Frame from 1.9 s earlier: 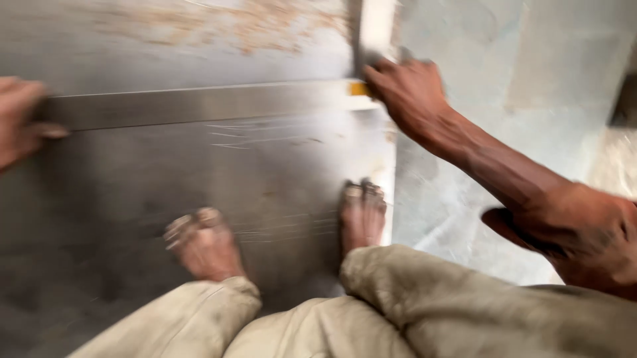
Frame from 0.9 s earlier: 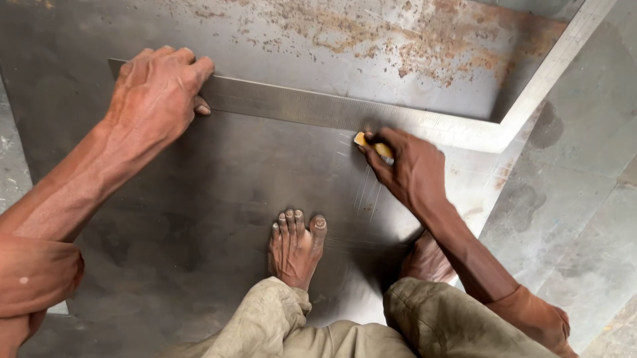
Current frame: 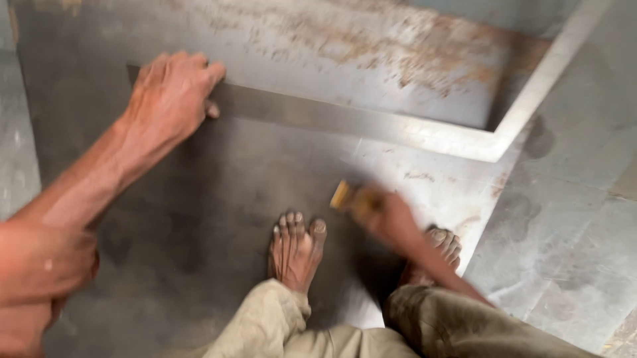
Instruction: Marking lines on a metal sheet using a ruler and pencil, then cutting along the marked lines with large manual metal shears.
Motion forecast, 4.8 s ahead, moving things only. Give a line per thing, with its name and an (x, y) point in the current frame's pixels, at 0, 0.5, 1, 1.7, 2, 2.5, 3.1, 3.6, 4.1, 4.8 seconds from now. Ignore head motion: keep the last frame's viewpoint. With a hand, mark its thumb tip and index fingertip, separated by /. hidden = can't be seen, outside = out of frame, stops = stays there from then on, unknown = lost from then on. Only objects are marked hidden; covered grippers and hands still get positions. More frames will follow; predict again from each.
steel L-shaped square ruler: (378, 125) (378, 122) (378, 122) (381, 126) (380, 119) (378, 117) (218, 143) (227, 146) stops
flat yellow marking scriber: (353, 199) (377, 152) (373, 152) (342, 211) (368, 146) (539, 136) (554, 155) (528, 140) (440, 128) (384, 103)
left hand: (220, 99)/(207, 76) (221, 98)/(208, 75) (223, 101)/(210, 75) (221, 96)/(211, 74) (221, 97)/(206, 77) (218, 106)/(205, 75) (145, 151)/(140, 124) (149, 137)/(153, 130) (155, 141)/(156, 126) (152, 143)/(156, 127)
right hand: (354, 209)/(357, 191) (367, 154)/(375, 144) (365, 171)/(368, 154) (350, 195)/(354, 182) (364, 151)/(366, 137) (475, 155)/(480, 142) (555, 168)/(553, 146) (538, 134)/(536, 126) (439, 135)/(445, 109) (389, 116)/(384, 76)

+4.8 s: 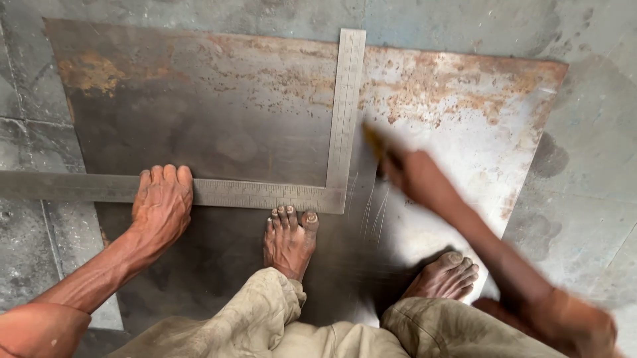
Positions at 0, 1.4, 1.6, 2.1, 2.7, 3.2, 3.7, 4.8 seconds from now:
steel L-shaped square ruler: (241, 194) (246, 194) (246, 191) (245, 191) (245, 189) (245, 191) (245, 192) (385, 201)
flat yellow marking scriber: (376, 143) (349, 232) (355, 230) (400, 93) (387, 134) (381, 195) (371, 226) (490, 244)
left hand: (178, 199)/(179, 187) (185, 196)/(184, 187) (185, 196)/(184, 184) (186, 196)/(184, 183) (183, 192)/(183, 185) (183, 193)/(183, 184) (183, 192)/(182, 185) (250, 198)/(248, 187)
right hand: (383, 156)/(374, 118) (363, 233)/(365, 226) (366, 236)/(365, 228) (404, 116)/(407, 81) (396, 162)/(389, 129) (392, 224)/(386, 196) (382, 243)/(363, 208) (493, 253)/(493, 245)

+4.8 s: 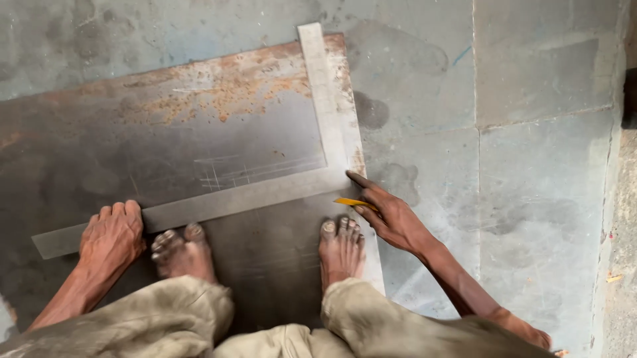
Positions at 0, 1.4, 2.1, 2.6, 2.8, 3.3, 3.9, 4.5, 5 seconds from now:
steel L-shaped square ruler: (257, 195) (260, 216) (259, 214) (257, 212) (257, 212) (255, 209) (317, 164) (300, 156) (284, 160)
flat yellow marking scriber: (354, 203) (395, 127) (334, 54) (369, 148) (339, 76) (367, 175) (446, 186) (388, 138) (382, 137)
left hand: (138, 231)/(131, 221) (133, 245)/(126, 233) (131, 243)/(125, 231) (130, 242)/(123, 230) (132, 244)/(123, 228) (126, 243)/(120, 224) (191, 210)/(180, 175) (171, 201)/(160, 173) (168, 196)/(158, 168)
right hand: (357, 210)/(360, 203) (397, 127)/(399, 127) (347, 77)/(341, 50) (378, 168)/(366, 135) (354, 105)/(343, 78) (380, 185)/(376, 171) (425, 199)/(418, 182) (384, 151)/(385, 122) (384, 149)/(380, 124)

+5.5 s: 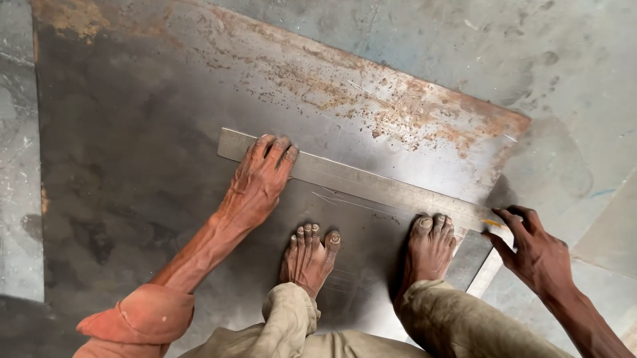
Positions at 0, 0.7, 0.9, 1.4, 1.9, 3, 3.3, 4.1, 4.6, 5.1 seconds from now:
steel L-shaped square ruler: (408, 197) (408, 197) (410, 195) (405, 188) (393, 183) (395, 185) (410, 200) (435, 131) (427, 126) (427, 125)
flat yellow marking scriber: (494, 223) (493, 224) (493, 224) (492, 214) (446, 168) (384, 167) (424, 164) (537, 156) hidden hidden
left hand: (280, 172)/(293, 146) (274, 179)/(297, 146) (276, 175)/(299, 146) (281, 169)/(300, 142) (283, 167)/(295, 149) (273, 172)/(292, 148) (279, 181)/(296, 149) (282, 98)/(303, 70) (293, 97)/(302, 65) (290, 96)/(302, 77)
right hand: (488, 238)/(498, 209) (487, 237)/(492, 210) (490, 236)/(494, 209) (492, 229)/(498, 206) (452, 183)/(443, 171) (422, 182)/(390, 167) (567, 238)/(538, 213) (519, 178)/(535, 146) (514, 179)/(528, 149) (515, 180)/(524, 151)

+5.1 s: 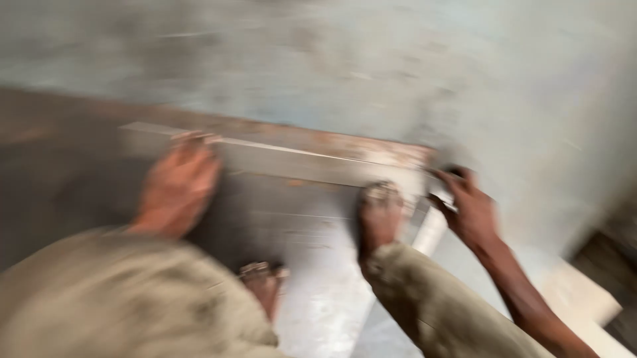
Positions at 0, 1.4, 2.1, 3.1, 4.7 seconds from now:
flat yellow marking scriber: hidden (439, 174) (442, 179) (451, 161) (486, 172)
left hand: (205, 171)/(213, 151) (202, 176)/(214, 148) (214, 169)/(220, 141) (212, 181)/(220, 152) (219, 169)/(213, 136)
right hand: (432, 199)/(437, 172) (441, 190)/(441, 166) (440, 197)/(443, 172) (437, 178)/(440, 163) (506, 180)/(483, 157)

